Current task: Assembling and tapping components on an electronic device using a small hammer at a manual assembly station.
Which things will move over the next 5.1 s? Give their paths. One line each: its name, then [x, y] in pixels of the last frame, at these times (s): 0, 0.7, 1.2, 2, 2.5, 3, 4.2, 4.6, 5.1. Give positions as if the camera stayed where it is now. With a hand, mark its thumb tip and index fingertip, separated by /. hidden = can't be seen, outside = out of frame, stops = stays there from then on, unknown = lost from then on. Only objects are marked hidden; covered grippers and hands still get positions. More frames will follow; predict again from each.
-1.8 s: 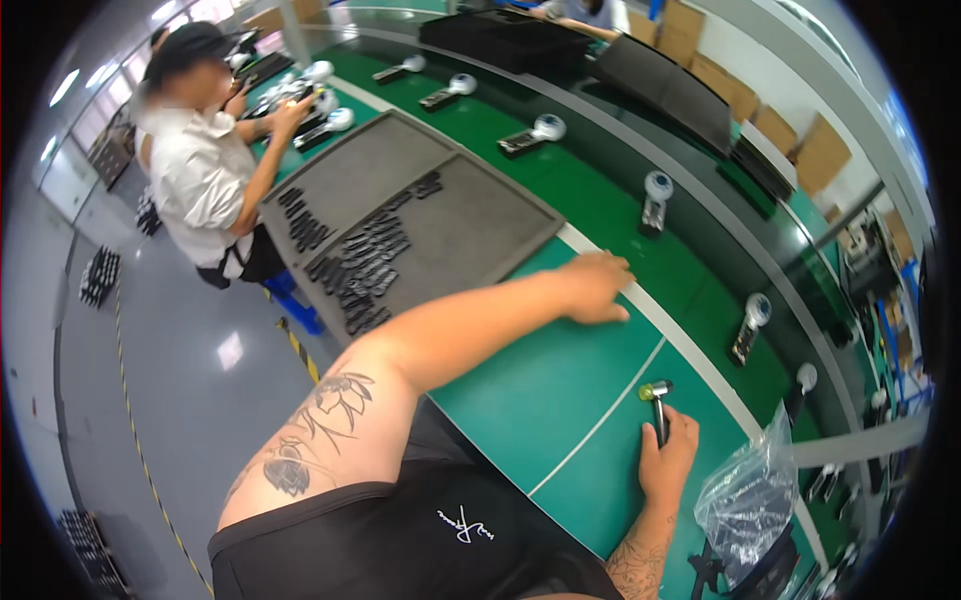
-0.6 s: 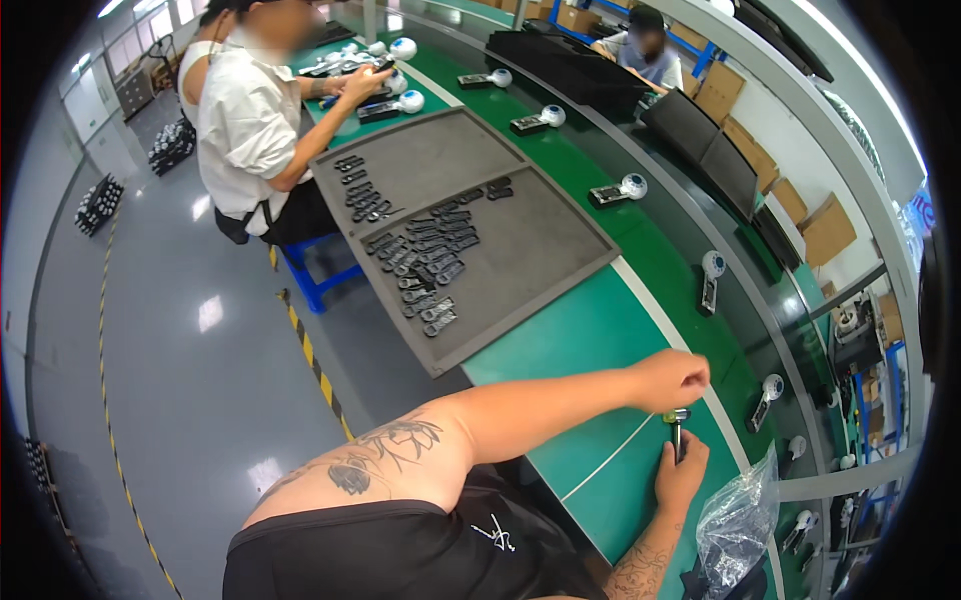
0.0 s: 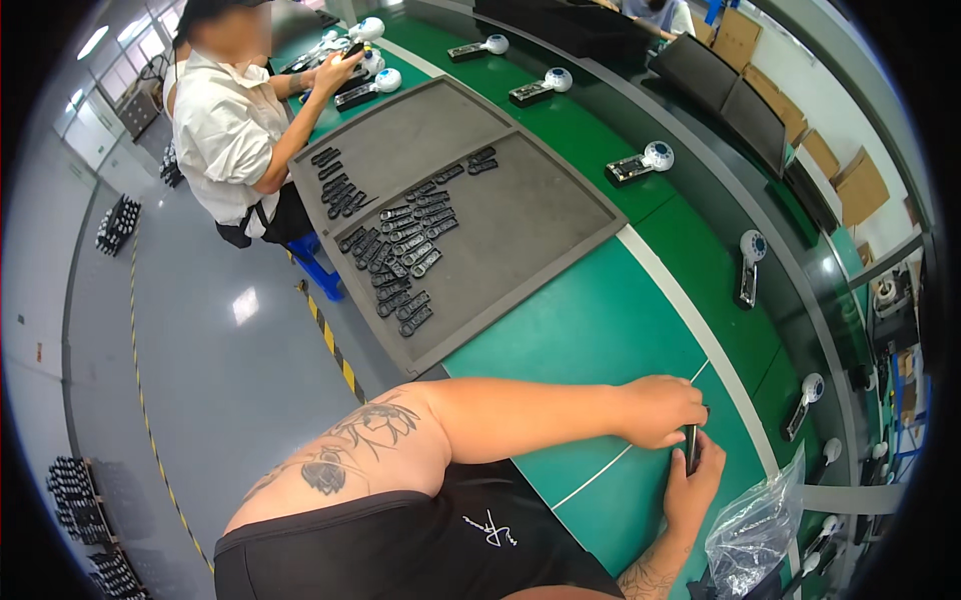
small hammer with yellow tip and black grip: [692, 444] [721, 515] [723, 551] stops
handheld fan with white head and black body: hidden hidden hidden outside hidden [750, 586] [488, 414] outside outside
left hand: [670, 436]/[691, 422] [676, 482]/[710, 471] [684, 487]/[718, 474] outside outside outside/[743, 599] [442, 422]/[455, 393] [599, 579]/[626, 583] outside
right hand: [676, 460]/[695, 437] [724, 548]/[748, 534] outside outside unknown

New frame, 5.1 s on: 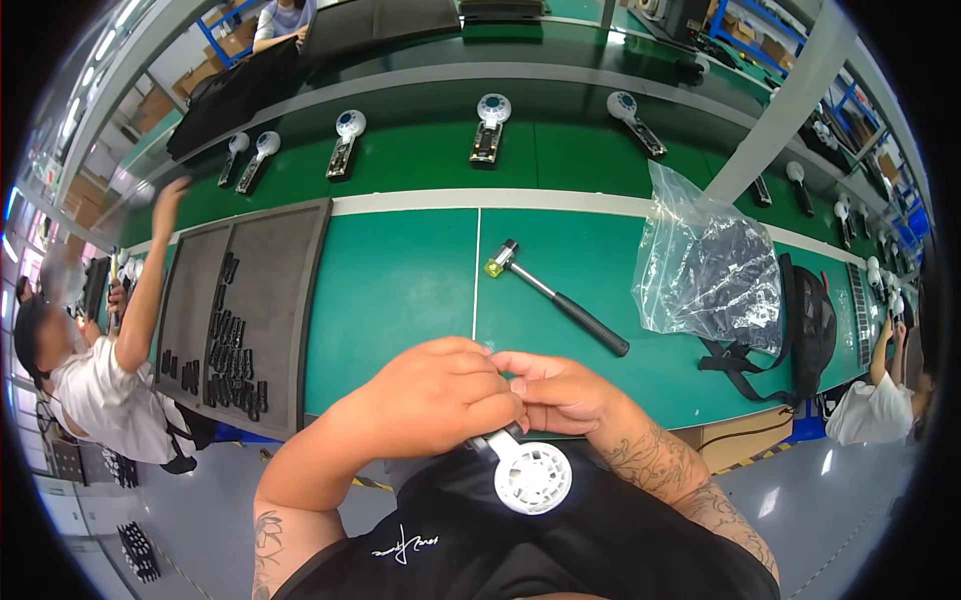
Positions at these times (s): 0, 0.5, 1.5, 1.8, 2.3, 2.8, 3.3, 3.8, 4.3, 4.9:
small hammer with yellow tip and black grip: [557, 297] [557, 297] [544, 284] [553, 307] [584, 345] [536, 350] [528, 376] [575, 313] [568, 328] [573, 328]
handheld fan with white head and black body: [505, 446] [408, 315] [426, 317] [395, 317] [421, 314] [418, 319] [421, 319] [427, 325] [415, 311] [437, 207]
left hand: [490, 412]/[498, 403] [458, 379]/[441, 326] [462, 378]/[459, 305] [448, 372]/[442, 306] [481, 376]/[477, 313] [478, 380]/[471, 301] [466, 394]/[467, 299] [464, 359]/[462, 303] [449, 348]/[449, 299] [425, 249]/[428, 228]
right hand: [519, 382]/[485, 368] [524, 357]/[512, 321] [548, 298]/[549, 281] [554, 318]/[552, 306] [566, 360]/[538, 325] [554, 358]/[517, 329] [546, 373]/[514, 346] [567, 325]/[552, 293] [555, 333]/[545, 304] [546, 340]/[539, 308]

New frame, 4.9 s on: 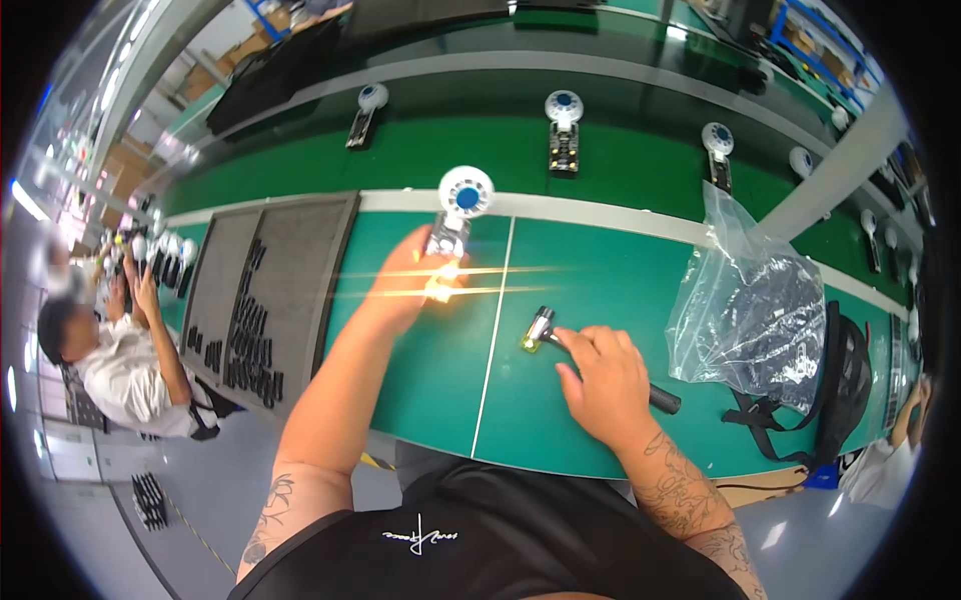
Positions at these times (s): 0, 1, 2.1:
handheld fan with white head and black body: [453, 229] [409, 148] [409, 148]
handheld fan with white head and black body: [563, 132] [502, 133] [415, 361]
left hand: [450, 258]/[456, 232] [505, 192]/[493, 131] [370, 371]/[368, 349]
right hand: [568, 368]/[565, 334] [575, 367]/[568, 331] [542, 366]/[521, 344]

